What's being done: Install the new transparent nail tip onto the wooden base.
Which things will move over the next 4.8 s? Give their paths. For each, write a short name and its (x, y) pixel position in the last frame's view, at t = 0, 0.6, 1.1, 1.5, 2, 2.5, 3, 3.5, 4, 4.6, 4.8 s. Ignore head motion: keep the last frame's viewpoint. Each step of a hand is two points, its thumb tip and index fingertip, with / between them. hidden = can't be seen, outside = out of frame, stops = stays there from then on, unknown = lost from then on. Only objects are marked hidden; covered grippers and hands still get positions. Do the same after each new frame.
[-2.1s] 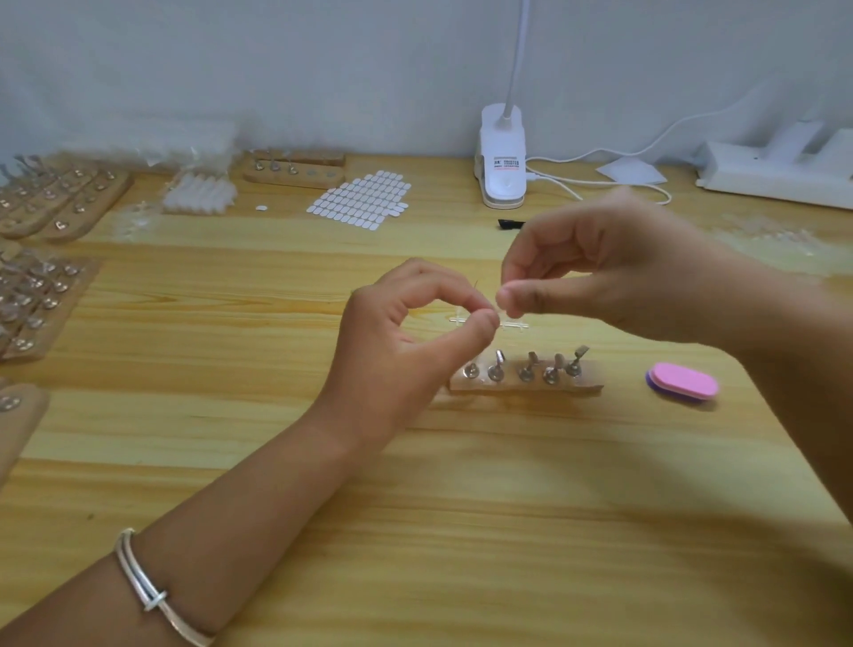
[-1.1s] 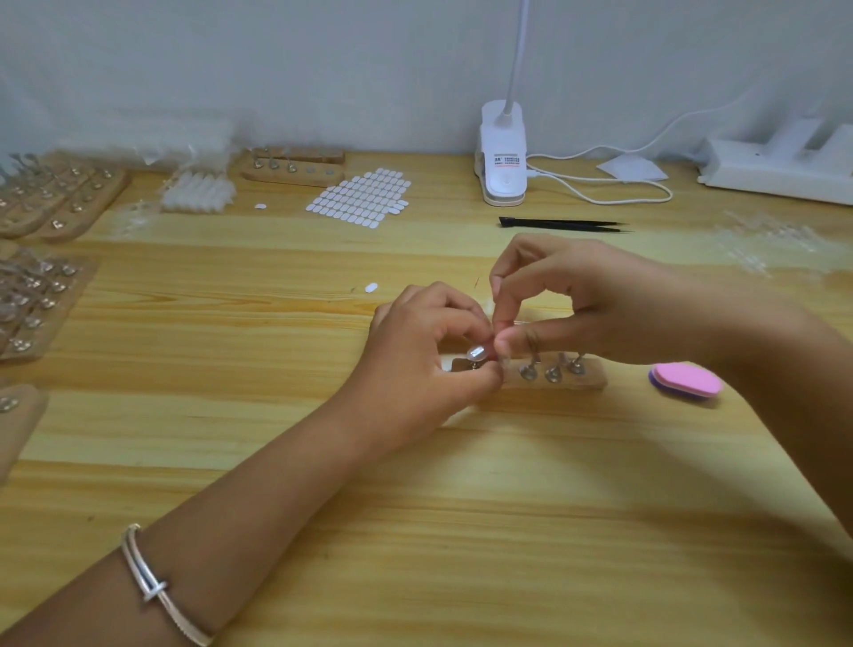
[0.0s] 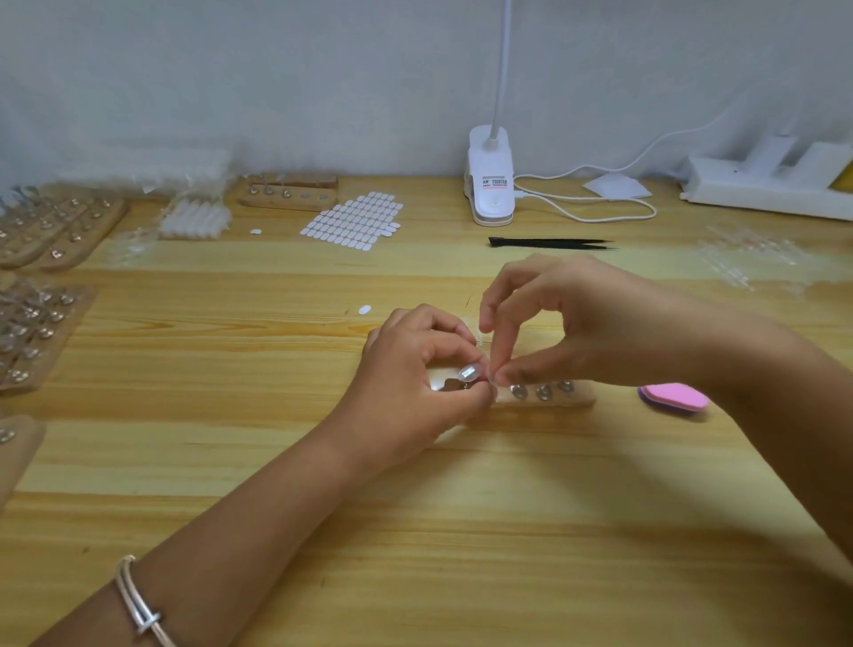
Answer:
transparent nail tip: hidden hidden hidden (491, 335) (547, 351) (528, 373) stops
clear plastic nail tip strip: hidden (486, 339) (488, 345) (488, 346) (489, 337) (503, 333) (503, 333) (503, 333) (463, 339) (466, 346) (465, 347)
left hand: (499, 384)/(495, 375) (506, 383)/(490, 330) (501, 387)/(484, 355) (502, 383)/(484, 356) (499, 387)/(488, 336) (526, 383)/(525, 374) (528, 384)/(524, 374) (522, 402)/(490, 345) (502, 401)/(457, 368) (507, 403)/(463, 375) (505, 403)/(462, 376)
right hand: (489, 390)/(487, 378) (504, 311)/(491, 307) (484, 336)/(485, 331) (494, 331)/(495, 333) (558, 346)/(555, 355) (530, 370)/(527, 370) (513, 369)/(523, 372) (515, 312)/(514, 327) (463, 334)/(452, 327) (465, 348)/(470, 342) (462, 349)/(463, 342)

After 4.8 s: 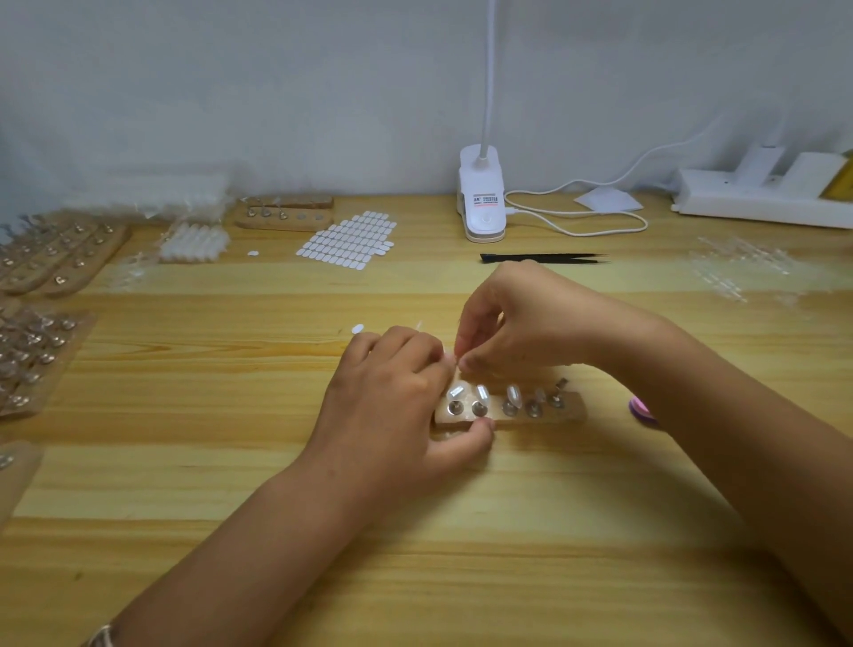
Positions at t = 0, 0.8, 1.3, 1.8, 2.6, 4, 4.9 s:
transparent nail tip: hidden (555, 389) (542, 393) stops
clear plastic nail tip strip: (454, 365) (489, 367) hidden hidden hidden (467, 365) (457, 366)
left hand: (494, 421)/(453, 393) (522, 430)/(486, 352) (547, 404)/(539, 400) (542, 404)/(541, 395) (542, 402)/(540, 391) (386, 403)/(424, 376) (406, 402)/(426, 389)
right hand: (453, 367)/(453, 360) (552, 388)/(555, 388) (531, 388)/(537, 394) (526, 381)/(535, 389) (526, 399)/(535, 396) (448, 355)/(442, 345) (448, 339)/(453, 349)

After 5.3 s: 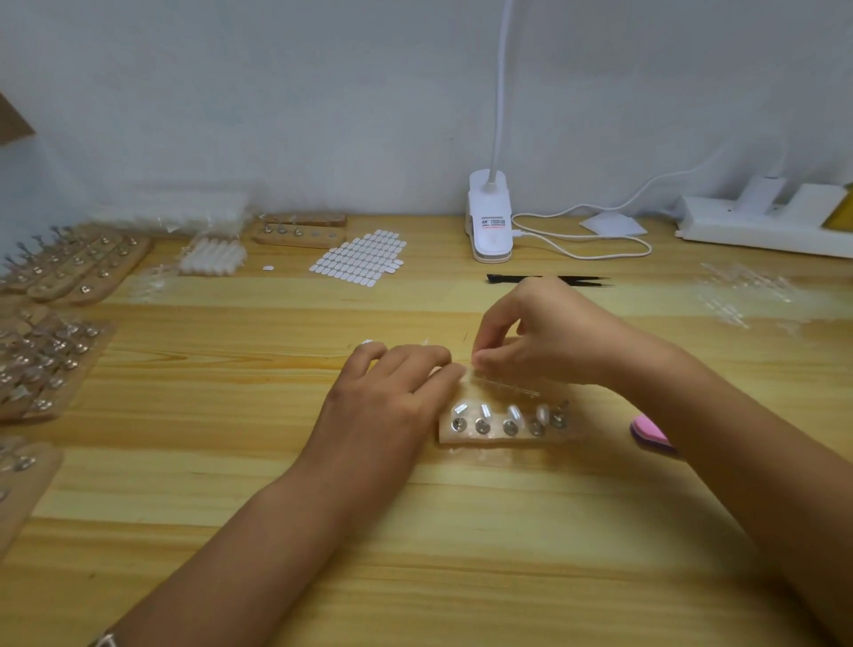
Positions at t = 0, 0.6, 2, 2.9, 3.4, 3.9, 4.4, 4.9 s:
pink-topped sponge block: (653, 432) (653, 432) (653, 432) (653, 432) (653, 432) (662, 434) (670, 436) (703, 418)
wooden base with metal stands: (512, 428) (512, 428) (539, 420) (542, 423) (546, 423) (545, 426) (540, 465) (645, 580)
metal stand with clear nail tip: (458, 419) (458, 419) (458, 419) (458, 419) (458, 419) (458, 419) (458, 419) (513, 463)
transparent nail tip: hidden (483, 355) (561, 402) stops
clear plastic nail tip strip: (493, 380) (478, 388) (440, 349) stops
left hand: (413, 404)/(445, 376) (422, 413)/(461, 390) (574, 402)/(562, 402) (571, 404)/(560, 403) (575, 403)/(560, 405) (579, 404)/(557, 405) (480, 441)/(489, 397) (525, 473)/(529, 453)
right hand: (477, 358)/(476, 365) (486, 330)/(486, 337) (561, 404)/(575, 411) (557, 406)/(571, 410) (572, 405)/(566, 395) (559, 409)/(550, 403) (641, 434)/(628, 421) (693, 437)/(684, 393)

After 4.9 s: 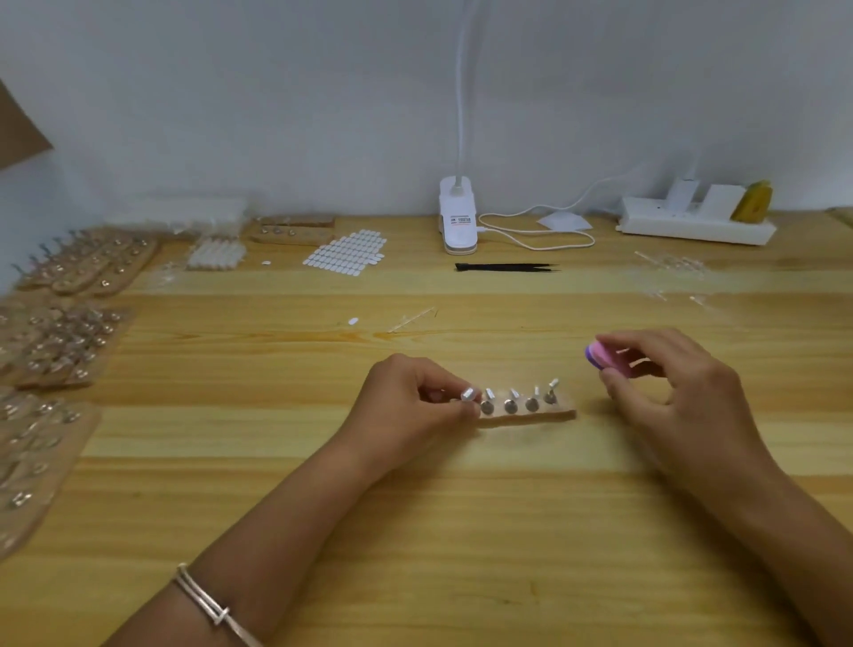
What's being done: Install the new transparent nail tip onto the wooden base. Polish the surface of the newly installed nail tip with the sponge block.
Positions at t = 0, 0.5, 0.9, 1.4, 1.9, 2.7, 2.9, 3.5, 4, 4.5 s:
pink-topped sponge block: (606, 356) (541, 408) (603, 430) (611, 445) (599, 406) (545, 413) (541, 420) (543, 416) (564, 391) (548, 412)
metal stand with clear nail tip: (469, 400) (500, 408) (521, 422) (538, 435) (531, 434) (529, 438) (528, 438) (530, 439) (530, 411) (530, 409)
left hand: (478, 408)/(481, 393) (509, 425)/(502, 414) (534, 448)/(529, 429) (547, 461)/(535, 415) (539, 457)/(533, 416) (541, 452)/(539, 415) (534, 454)/(538, 415) (543, 462)/(539, 424) (538, 432)/(544, 396) (542, 428)/(548, 390)
right hand: (605, 375)/(596, 341) (551, 406)/(541, 383) (595, 446)/(563, 413) (552, 412)/(549, 409) (583, 425)/(575, 392) (556, 414)/(557, 381) (559, 414)/(554, 380) (555, 412)/(554, 380) (564, 402)/(579, 367) (541, 422)/(556, 398)

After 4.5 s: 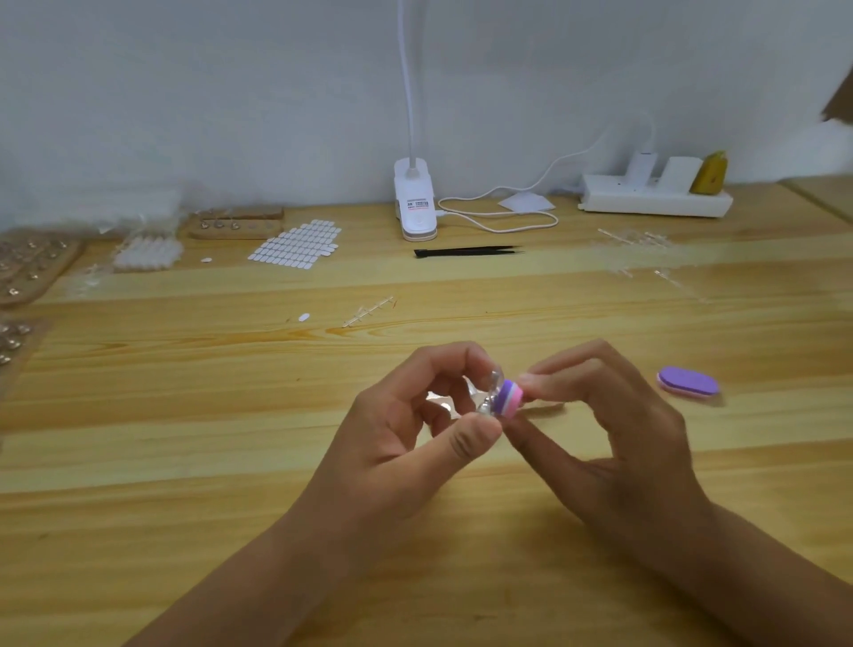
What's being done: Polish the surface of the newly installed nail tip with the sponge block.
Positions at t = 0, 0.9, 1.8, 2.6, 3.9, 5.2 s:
pink-topped sponge block: (508, 399) (503, 385) (530, 367) (502, 365) (497, 379) (522, 372)
metal stand with clear nail tip: (489, 396) (482, 395) (488, 393) (475, 416) (482, 418) (486, 390)
left hand: (504, 417)/(509, 374) (495, 410)/(499, 374) (504, 414)/(501, 379) (499, 440)/(487, 407) (499, 446)/(494, 406) (478, 394)/(495, 380)
right hand: (505, 411)/(520, 383) (499, 403)/(521, 375) (518, 392)/(536, 360) (527, 367)/(506, 341) (509, 394)/(508, 350) (523, 381)/(538, 346)

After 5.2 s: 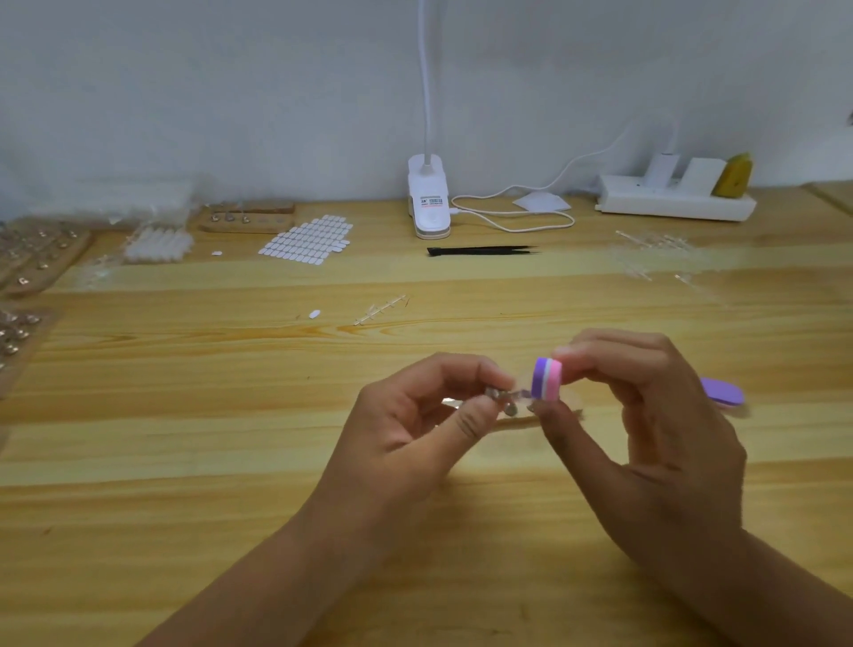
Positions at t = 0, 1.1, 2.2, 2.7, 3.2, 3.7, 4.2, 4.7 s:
pink-topped sponge block: (546, 379) (552, 469) (610, 463) (603, 462) (596, 460) (611, 471) (622, 470) (600, 466)
metal stand with clear nail tip: (508, 396) (441, 359) (508, 422) (503, 408) (501, 408) (502, 411) (510, 404) (498, 403)
left hand: (499, 401)/(517, 387) (445, 371)/(459, 355) (508, 429)/(524, 431) (509, 422)/(521, 421) (521, 428)/(533, 429) (511, 424)/(523, 419) (518, 417)/(531, 405) (501, 411)/(517, 409)
right hand: (546, 388)/(565, 352) (511, 461)/(497, 442) (522, 406)/(510, 406) unknown

